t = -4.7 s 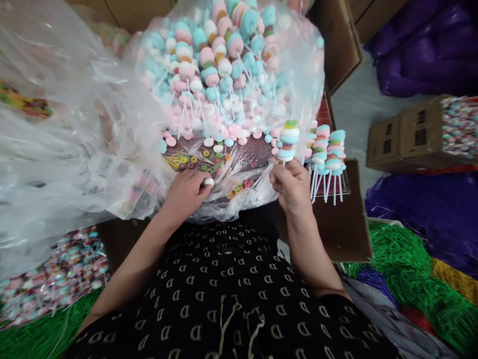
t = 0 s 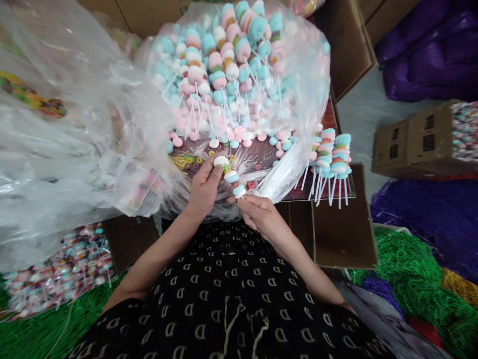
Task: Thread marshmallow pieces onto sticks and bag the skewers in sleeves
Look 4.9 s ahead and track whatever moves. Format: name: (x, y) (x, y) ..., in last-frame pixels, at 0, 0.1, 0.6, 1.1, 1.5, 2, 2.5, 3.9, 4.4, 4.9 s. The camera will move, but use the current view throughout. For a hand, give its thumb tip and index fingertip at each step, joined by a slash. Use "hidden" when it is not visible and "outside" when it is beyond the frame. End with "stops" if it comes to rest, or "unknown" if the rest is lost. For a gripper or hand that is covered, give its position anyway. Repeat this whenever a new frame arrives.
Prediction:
blue and white marshmallow skewer: (233, 179) (233, 181) (238, 184) (236, 173) (231, 178) (221, 177) (219, 64) (208, 44) stops
white marshmallow piece: (221, 162) (222, 163) (228, 172) (228, 160) (219, 164) (216, 158) (194, 4) outside stops
left hand: (221, 165)/(224, 151) (222, 166)/(227, 155) (229, 173)/(235, 168) (220, 165)/(231, 146) (219, 153)/(226, 161) (218, 152)/(221, 163) (199, 146)/(199, 135) (220, 170)/(224, 166) (222, 172)/(226, 168) (208, 171)/(216, 166)
right hand: (236, 197)/(226, 206) (236, 200)/(225, 207) (245, 200)/(234, 208) (235, 190)/(228, 200) (238, 192)/(235, 201) (224, 193)/(223, 207) (232, 120)/(234, 147) (261, 164)/(251, 159) (248, 140)/(247, 142) (245, 152)/(240, 144)

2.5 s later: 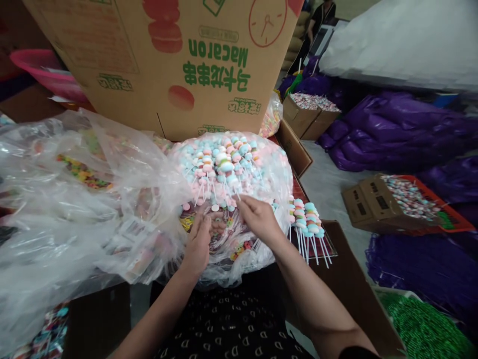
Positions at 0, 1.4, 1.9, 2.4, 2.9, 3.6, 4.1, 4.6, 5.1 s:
blue and white marshmallow skewer: (228, 172) (220, 158) stops
white marshmallow piece: (221, 159) (218, 148) stops
white plastic stick: hidden hidden hidden hidden hidden hidden hidden (259, 237) (232, 217)
pink and white marshmallow piece: hidden hidden hidden hidden hidden (225, 232) (222, 230) (220, 227) (214, 226)
left hand: (210, 213)/(208, 202) (223, 231)/(224, 226) (224, 233)/(226, 228) (212, 231)/(218, 227) (216, 233)/(224, 224) (227, 236)/(228, 228) (224, 233)/(227, 224) (219, 223)/(221, 223) (212, 217)/(217, 222)
right hand: (234, 198)/(235, 214) (255, 225)/(247, 220) (243, 204)/(242, 205) (241, 213)/(236, 207) (239, 218)/(233, 211) (246, 224)/(237, 222) (267, 225)/(262, 234) (259, 225)/(260, 234) (236, 217)/(232, 215)

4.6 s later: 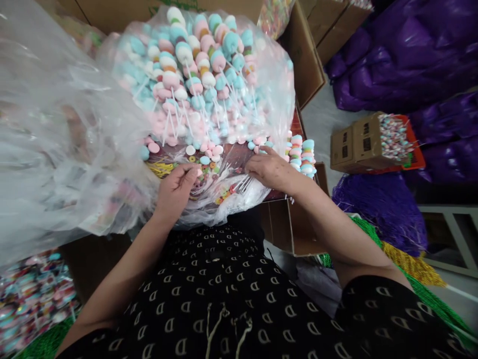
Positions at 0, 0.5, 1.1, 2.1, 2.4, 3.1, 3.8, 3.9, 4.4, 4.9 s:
white plastic stick: (246, 182) (215, 161) (218, 167) (227, 201) (230, 202) (231, 206) (241, 179) (245, 180) (245, 178) (231, 188)
left hand: (198, 168)/(201, 168) (186, 161)/(195, 167) (201, 159)/(207, 166) (202, 168)/(203, 157) (207, 175)/(206, 159) (207, 177)/(207, 164) (205, 169)/(198, 160) (210, 173)/(203, 163) (213, 178)/(208, 166) (213, 178)/(209, 167)
right hand: (246, 169)/(247, 178) (219, 161)/(215, 159) (203, 171)/(206, 174) (215, 189)/(206, 197) (216, 190)/(208, 198) (215, 191)/(210, 201) (232, 153)/(224, 168) (237, 149)/(228, 162) (240, 146)/(232, 157) (228, 178)/(219, 186)

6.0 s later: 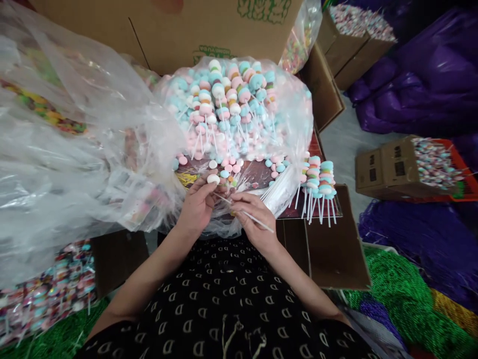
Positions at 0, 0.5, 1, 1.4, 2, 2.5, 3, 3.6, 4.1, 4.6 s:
white plastic stick: (244, 212) (240, 223) (241, 210) (243, 212) (244, 221) (242, 215) (246, 221) (251, 203) (235, 207) (235, 206)
pink and white marshmallow piece: (213, 179) (216, 182) (219, 183) (223, 187) (228, 193) (223, 190) (236, 199) (245, 191) (231, 200) (231, 200)
left hand: (218, 183)/(216, 174) (220, 184)/(220, 172) (226, 187)/(226, 174) (227, 191)/(229, 177) (228, 199)/(236, 187) (221, 195)/(228, 181) (229, 202)/(242, 191) (210, 186)/(212, 180) (212, 182)/(210, 180) (216, 181)/(209, 177)
right hand: (235, 212)/(228, 210) (228, 215)/(223, 210) (240, 213)/(226, 202) (239, 213)/(227, 201) (236, 211)/(226, 204) (236, 211)/(230, 218) (234, 207)/(234, 220) (245, 198)/(241, 206) (232, 211)/(228, 218) (234, 211)/(229, 218)

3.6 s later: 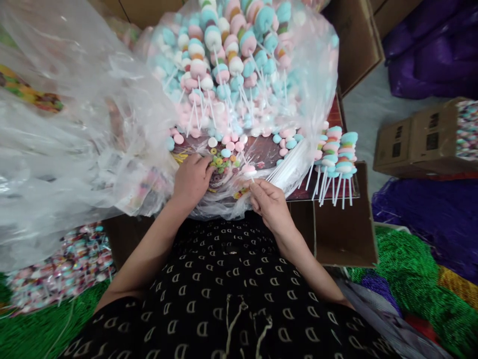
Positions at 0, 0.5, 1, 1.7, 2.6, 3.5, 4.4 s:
white plastic stick: (255, 185) (237, 190) (237, 188) (239, 190) (255, 151) (255, 159) (252, 195)
pink and white marshmallow piece: (249, 172) (233, 183) (233, 182) (234, 181) (251, 142) (255, 147) (249, 188)
yellow candy ring: hidden (211, 161) (213, 160) (228, 172) (249, 136) (254, 139) (244, 183)
blue and pink marshmallow piece: (226, 153) (226, 153) (226, 153) (226, 153) (225, 153) (236, 159) (229, 160)
left hand: (210, 167)/(212, 161) (212, 163)/(210, 161) (215, 161)/(208, 157) (226, 172)/(224, 168) (225, 157)/(224, 159) (231, 160)/(233, 162) (233, 160)/(227, 158)
right hand: (248, 180)/(243, 189) (234, 194)/(230, 201) (236, 194)/(231, 201) (235, 192)/(231, 200) (246, 148)/(242, 150) (236, 159)/(240, 161) (250, 199)/(242, 205)

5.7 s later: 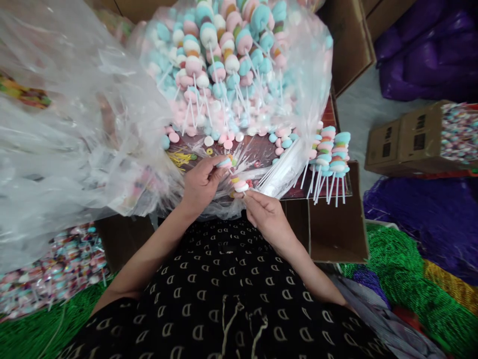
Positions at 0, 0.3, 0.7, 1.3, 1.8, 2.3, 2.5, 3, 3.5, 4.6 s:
white plastic stick: (246, 193) (241, 196) (248, 188) (238, 195) (258, 182) (253, 185) (253, 185) (248, 188) (240, 193) (236, 196)
pink and white marshmallow piece: (241, 186) (237, 188) (244, 181) (234, 187) (255, 174) (250, 178) (249, 178) (245, 181) (236, 186) (232, 188)
yellow candy ring: (236, 182) (233, 181) (241, 176) (231, 181) (253, 167) (246, 172) (245, 172) (241, 175) (231, 180) (228, 182)
blue and pink marshmallow piece: (225, 164) (227, 165) (234, 169) (230, 173) (249, 159) (242, 163) (242, 163) (236, 167) (226, 173) (225, 175)
green candy ring: hidden hidden hidden hidden hidden hidden (213, 160) (211, 160) (217, 158) (223, 169)
left hand: (227, 168)/(228, 161) (227, 171)/(231, 162) (231, 175)/(238, 168) (225, 159)/(237, 174) (212, 157)/(216, 153) (204, 163)/(209, 161) (209, 162)/(214, 162) (211, 166)/(211, 162) (219, 163)/(211, 159) (222, 156)/(230, 163)
right hand: (240, 195)/(230, 200) (235, 197)/(225, 203) (240, 189)/(232, 197) (234, 194)/(227, 205) (253, 181)/(245, 189) (248, 184)/(242, 192) (247, 184)/(240, 192) (243, 189)/(238, 197) (235, 194)/(231, 203) (231, 193)/(233, 210)

